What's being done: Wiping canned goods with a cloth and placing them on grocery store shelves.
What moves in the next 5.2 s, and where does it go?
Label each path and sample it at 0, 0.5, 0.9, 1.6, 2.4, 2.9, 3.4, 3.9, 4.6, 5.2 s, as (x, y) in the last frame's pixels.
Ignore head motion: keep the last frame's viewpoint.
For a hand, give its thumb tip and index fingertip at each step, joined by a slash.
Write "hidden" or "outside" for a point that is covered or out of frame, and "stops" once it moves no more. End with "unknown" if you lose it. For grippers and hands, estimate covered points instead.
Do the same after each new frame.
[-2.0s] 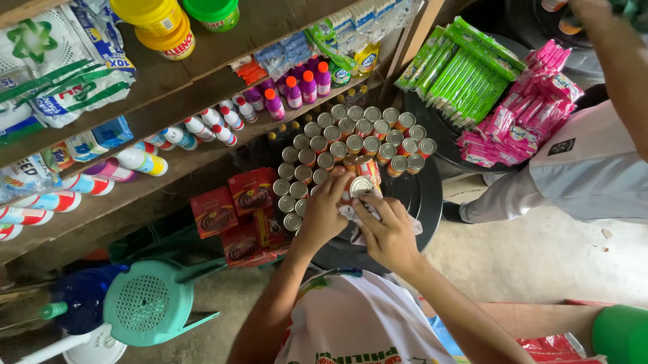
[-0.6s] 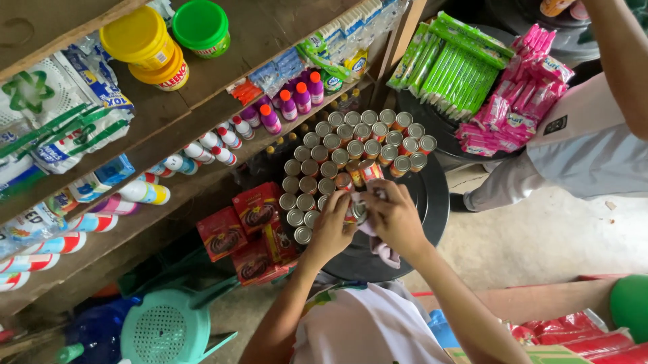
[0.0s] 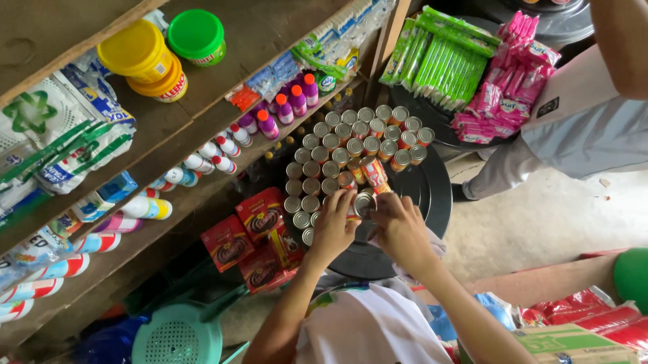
orange Lucky 7 can: (360, 205) (361, 209) (365, 192) (365, 190) (357, 181) (352, 182) (350, 182) (370, 188) (372, 201) (385, 193)
pale lilac cloth: (417, 249) (383, 225) (388, 225) (409, 212) (411, 226) (403, 223) (397, 231) (425, 177) (400, 220) (407, 234)
left hand: (358, 223)/(353, 190) (379, 230)/(369, 198) (357, 194)/(372, 183) (360, 189)/(372, 178) (350, 183)/(366, 174) (347, 183)/(361, 175) (341, 183)/(361, 173) (364, 194)/(368, 174) (356, 191)/(381, 179) (375, 191)/(375, 172)
right hand: (378, 233)/(368, 215) (380, 199)/(372, 181) (390, 208)/(390, 194) (400, 201)/(389, 188) (391, 206)/(379, 197) (388, 198)/(375, 187) (384, 209)/(370, 198) (443, 147)/(448, 124) (391, 189)/(385, 170) (409, 207)/(406, 179)

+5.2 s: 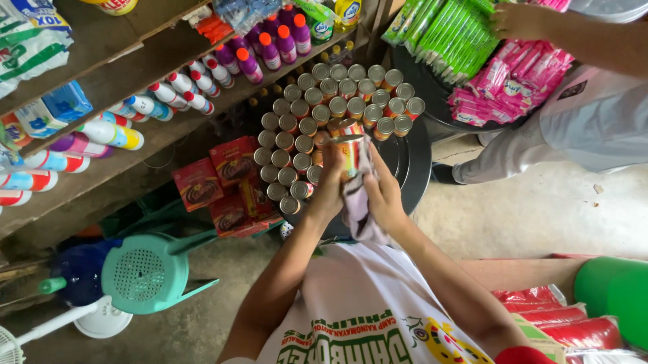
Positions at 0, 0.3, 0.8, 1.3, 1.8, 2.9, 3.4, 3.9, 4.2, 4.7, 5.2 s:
orange Lucky 7 can: (346, 158) (364, 153) (370, 168) (332, 159) (318, 160) outside outside outside outside outside outside
pale lilac cloth: (361, 202) (376, 182) (380, 197) (375, 196) (363, 211) stops
left hand: (334, 153)/(341, 134) (363, 163)/(367, 144) (371, 173)/(363, 147) (348, 175)/(321, 146) (334, 170)/(308, 147) unknown
right hand: (368, 175)/(370, 146) (385, 153)/(386, 124) (362, 178)/(359, 164) (379, 173)/(387, 176) (358, 173)/(357, 171) outside outside outside outside outside outside

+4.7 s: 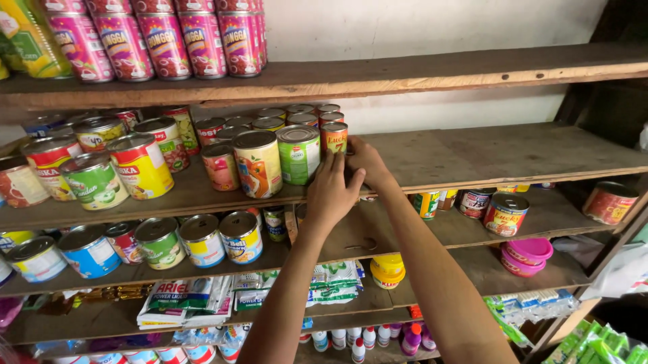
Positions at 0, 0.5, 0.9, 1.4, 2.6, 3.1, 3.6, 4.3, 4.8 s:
left hand: (363, 172)/(339, 151) (361, 170)/(339, 152) (361, 169)/(339, 151) (358, 166)/(337, 152) outside/(419, 345) outside outside outside outside
right hand: (342, 153)/(343, 138) (343, 155)/(346, 140) (342, 152)/(348, 139) (339, 153)/(348, 140) outside outside outside outside outside

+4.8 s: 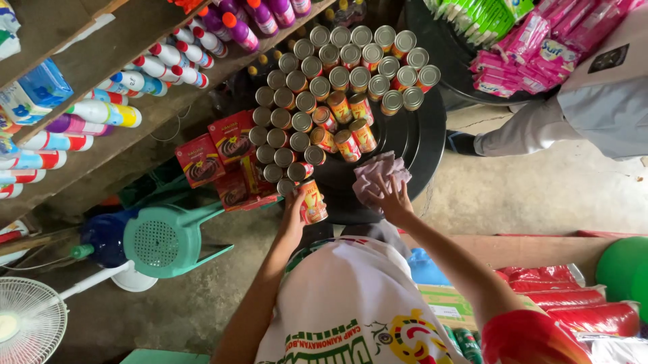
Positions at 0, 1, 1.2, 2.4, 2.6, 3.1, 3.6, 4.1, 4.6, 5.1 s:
pale lilac cloth: (379, 179) (371, 151) (382, 157) (358, 165) (367, 163) (370, 162) (386, 174) (379, 174) (395, 178) (402, 172)
orange Lucky 7 can: (311, 202) (340, 164) (354, 157) hidden hidden (350, 163) (361, 168) (353, 163) (367, 165) (381, 189)
left hand: (302, 190)/(305, 183) (323, 148)/(354, 127) (343, 139)/(367, 134) (345, 140)/(372, 129) (359, 160)/(364, 134) (358, 157)/(364, 133) (344, 141)/(369, 133) (339, 145)/(366, 134) (373, 176)/(368, 137) (377, 195)/(381, 152)
right hand: (379, 205)/(363, 189) (352, 175)/(373, 129) (362, 179)/(390, 133) (357, 188)/(363, 148) (367, 186)/(367, 148) (367, 185)/(367, 149) (376, 178)/(390, 137) (369, 186)/(377, 147) (386, 175)/(393, 144) (395, 167)/(397, 148)

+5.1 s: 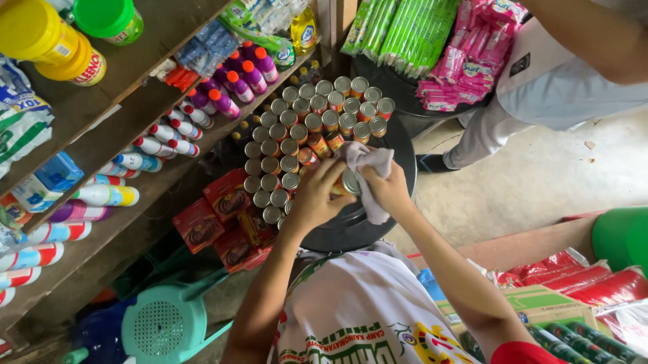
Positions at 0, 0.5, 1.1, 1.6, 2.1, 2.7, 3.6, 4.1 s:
pale lilac cloth: (371, 174) (365, 170) (367, 177) (365, 162) (340, 169) (343, 176) (372, 179) (385, 210)
orange Lucky 7 can: (344, 182) (338, 170) (345, 173) (324, 158) (307, 159) (315, 149) (348, 153) (337, 172)
left hand: (354, 199)/(345, 159) (348, 187)/(342, 151) (346, 186)/(354, 154) (316, 168)/(323, 155) (295, 163)/(310, 149) (300, 154)/(314, 143) (334, 156)/(344, 150) (322, 170)/(338, 163)
right hand: (365, 172)/(362, 156) (372, 185)/(361, 157) (363, 185)/(362, 164) (364, 152)/(362, 144) (346, 182)/(339, 157) (343, 179)/(344, 167) (367, 180)/(374, 176) (377, 195)/(383, 191)

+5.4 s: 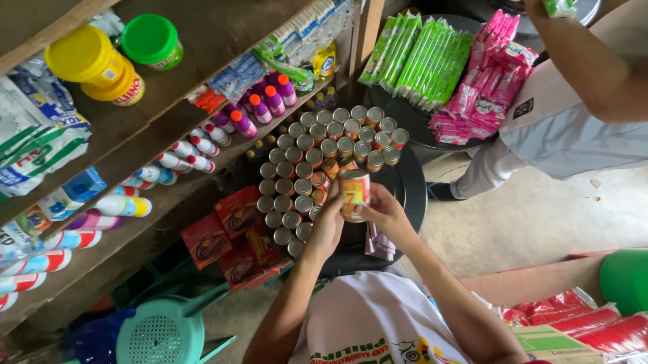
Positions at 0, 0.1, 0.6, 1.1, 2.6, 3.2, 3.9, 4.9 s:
orange Lucky 7 can: (353, 195) (352, 196) (314, 196) (229, 218) outside outside hidden hidden
left hand: (340, 195)/(345, 176) (338, 202)/(336, 175) (306, 228)/(299, 199) (241, 263)/(208, 237) (238, 289)/(222, 281) (220, 290)/(206, 284) (196, 287)/(183, 277) (336, 241)/(334, 228)
right hand: (358, 207)/(356, 187) (356, 203)/(353, 186) (332, 195)/(313, 184) (237, 231)/(222, 199) outside outside (52, 176)/outside (353, 196)/(350, 189)

